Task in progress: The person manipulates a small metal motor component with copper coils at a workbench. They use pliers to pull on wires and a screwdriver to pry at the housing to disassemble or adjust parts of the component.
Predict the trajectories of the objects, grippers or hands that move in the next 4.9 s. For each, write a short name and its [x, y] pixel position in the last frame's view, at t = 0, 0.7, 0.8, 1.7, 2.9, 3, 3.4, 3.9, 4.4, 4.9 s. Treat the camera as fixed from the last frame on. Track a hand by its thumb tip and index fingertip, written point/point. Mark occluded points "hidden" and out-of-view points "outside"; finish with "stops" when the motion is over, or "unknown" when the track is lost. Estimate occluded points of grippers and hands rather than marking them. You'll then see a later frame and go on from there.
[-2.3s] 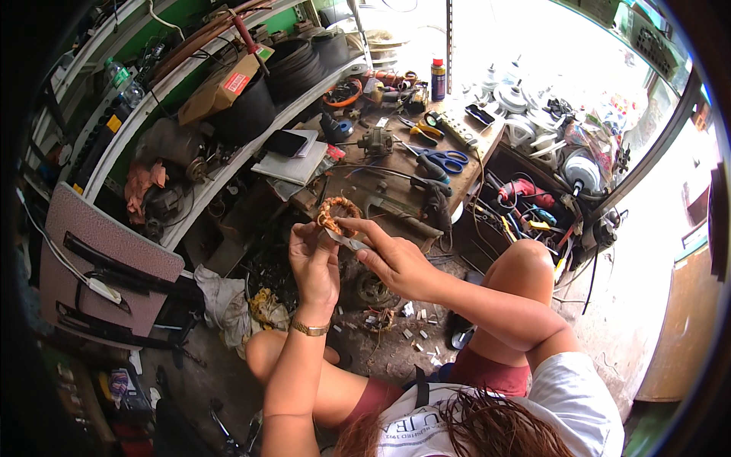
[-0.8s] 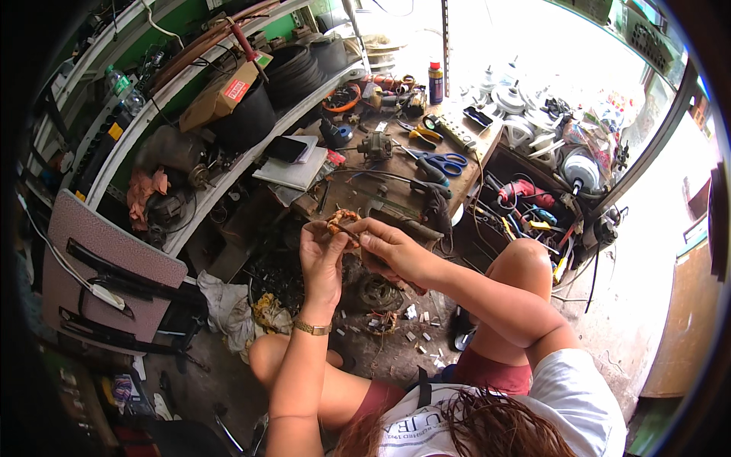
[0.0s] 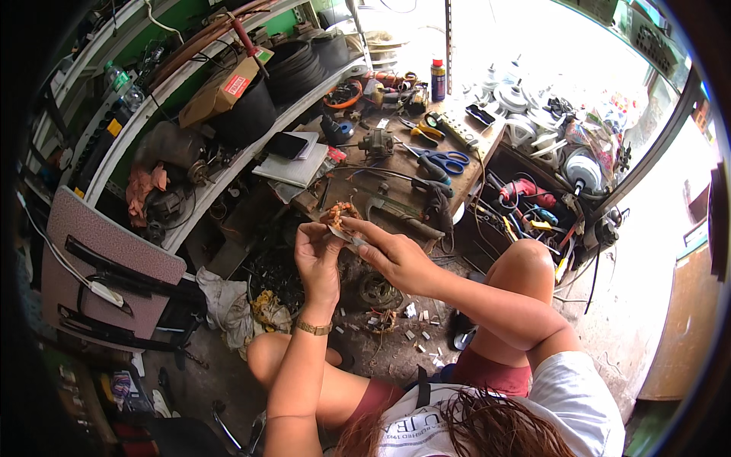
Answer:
copper coil winding ring: [340, 219] [347, 217] [348, 218] [364, 231] [366, 239] [368, 241] [382, 246] [364, 231] [363, 218] [359, 207]
knife with dark red handle: [358, 242] [360, 244] [362, 238] [369, 241] [378, 225] [370, 233] [395, 226] [387, 213] [368, 236] [371, 230]
left hand: [338, 236]/[323, 228] [344, 239]/[326, 231] [339, 236]/[324, 228] [358, 249]/[347, 231] [355, 240]/[352, 234] [351, 243]/[351, 238] [362, 245]/[370, 244] [348, 234]/[356, 231] [355, 233]/[353, 225] [361, 230]/[353, 219]
right hand: [364, 252]/[351, 220] [363, 253]/[354, 221] [360, 250]/[354, 229] [372, 257]/[375, 238] [381, 238]/[378, 220] [380, 239]/[373, 222] [388, 239]/[377, 223] [380, 229]/[380, 200] [371, 245]/[371, 218] [371, 239]/[371, 208]

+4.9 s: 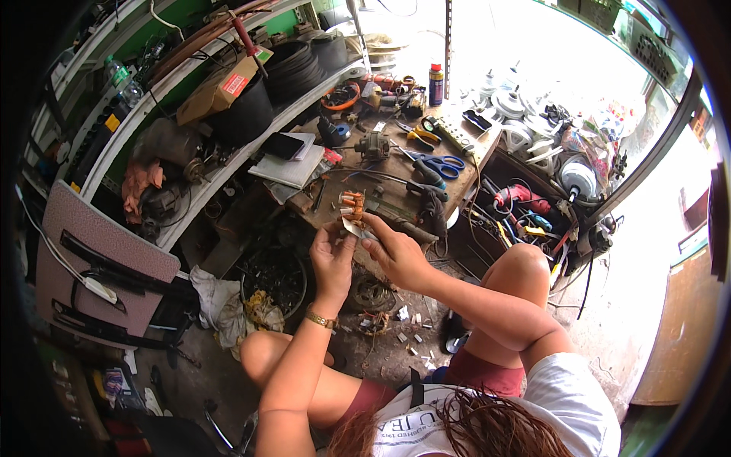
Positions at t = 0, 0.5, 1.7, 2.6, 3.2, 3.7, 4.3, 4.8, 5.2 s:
copper coil winding ring: [353, 210] [347, 207] [346, 207] [349, 210] [365, 228] [360, 218] [369, 237] [372, 243] [354, 234]
knife with dark red handle: [364, 233] [362, 232] [375, 244] [359, 226] [377, 217] [393, 235] [378, 218] [380, 229] [365, 238]
left hand: [354, 233]/[346, 221] [350, 227]/[342, 218] [346, 224]/[342, 217] [355, 227]/[348, 229] [353, 232]/[350, 228] [363, 242]/[356, 236] [349, 228]/[352, 236] [357, 245]/[355, 248] [335, 227]/[332, 231]
right hand: [364, 242]/[364, 211] [360, 242]/[357, 204] [365, 226]/[350, 214] [361, 229]/[356, 209] [370, 228]/[372, 226] [368, 227]/[370, 233] [366, 230]/[376, 217] [376, 241]/[372, 223] [364, 252]/[369, 236]

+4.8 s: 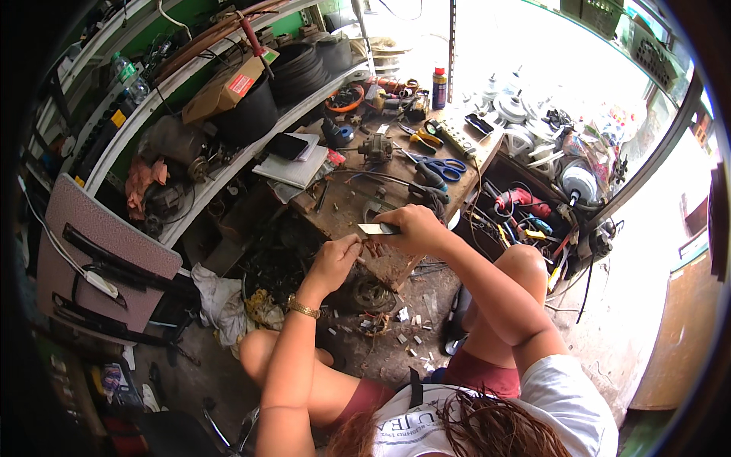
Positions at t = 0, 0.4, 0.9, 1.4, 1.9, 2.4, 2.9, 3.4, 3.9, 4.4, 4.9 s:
copper coil winding ring: [373, 243] [355, 235] [376, 226] [375, 233] [373, 220] [374, 232] [373, 235] [374, 233] [386, 229] hidden hidden
knife with dark red handle: [382, 230] [366, 238] [407, 211] [395, 210] [376, 230] [374, 233] [393, 246] [400, 256] [383, 213] [363, 236] [371, 236]
left hand: [358, 245]/[356, 248] [337, 227]/[334, 231] [344, 234]/[350, 250] [354, 237]/[357, 239] [358, 235]/[355, 232] [351, 228]/[357, 228] [352, 229]/[359, 228] [349, 224]/[356, 223] [340, 223]/[345, 220] [357, 235]/[354, 229] [362, 235]/[361, 233]
right hand: [377, 241]/[374, 224] [365, 252]/[371, 236] [389, 196]/[385, 200] [391, 222]/[394, 213] [379, 230]/[376, 209] [377, 239]/[369, 213] [377, 233]/[363, 223] [377, 232]/[364, 228] [382, 218]/[382, 213] [365, 244]/[355, 214] [372, 246]/[362, 217]

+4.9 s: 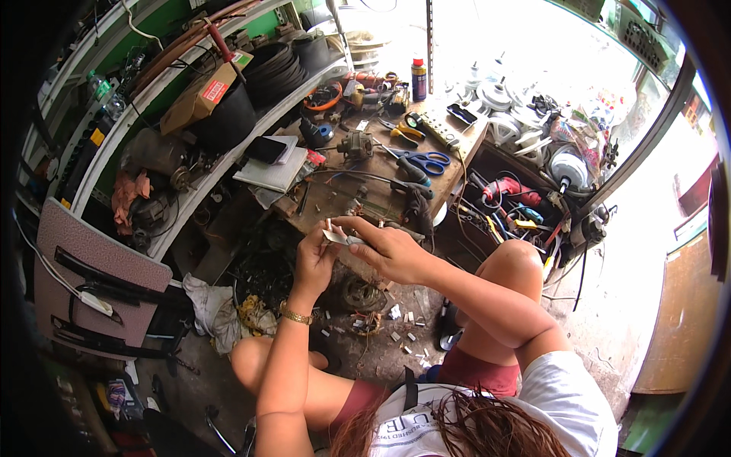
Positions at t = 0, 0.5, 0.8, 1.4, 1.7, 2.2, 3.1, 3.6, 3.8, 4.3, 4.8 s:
knife with dark red handle: [351, 240] [349, 243] [349, 245] [346, 238] [362, 209] [349, 244] [347, 248] [345, 241] [347, 217] [380, 217] [360, 240]
small copper coil piece: [331, 226] [329, 230] [329, 231] [333, 240] [330, 233] [311, 232] [318, 229] [322, 230] [333, 241] [324, 247] [327, 270]
left hand: [342, 238]/[342, 236] [333, 237]/[337, 238] [332, 238]/[338, 239] [337, 235]/[343, 232] [338, 235]/[347, 229] [302, 236]/[317, 235] [307, 237]/[323, 233] [317, 234]/[332, 231] [319, 239]/[335, 240] [329, 252]/[327, 244] [334, 279]/[325, 260]
right hand: [352, 250]/[340, 220] [353, 255]/[342, 226] [352, 254]/[342, 226] [348, 247]/[340, 224] [365, 215]/[353, 200] [351, 252]/[343, 220] [354, 259]/[339, 223] [355, 253]/[340, 225] [361, 235]/[353, 205] [365, 224]/[364, 214] [358, 263]/[361, 250]

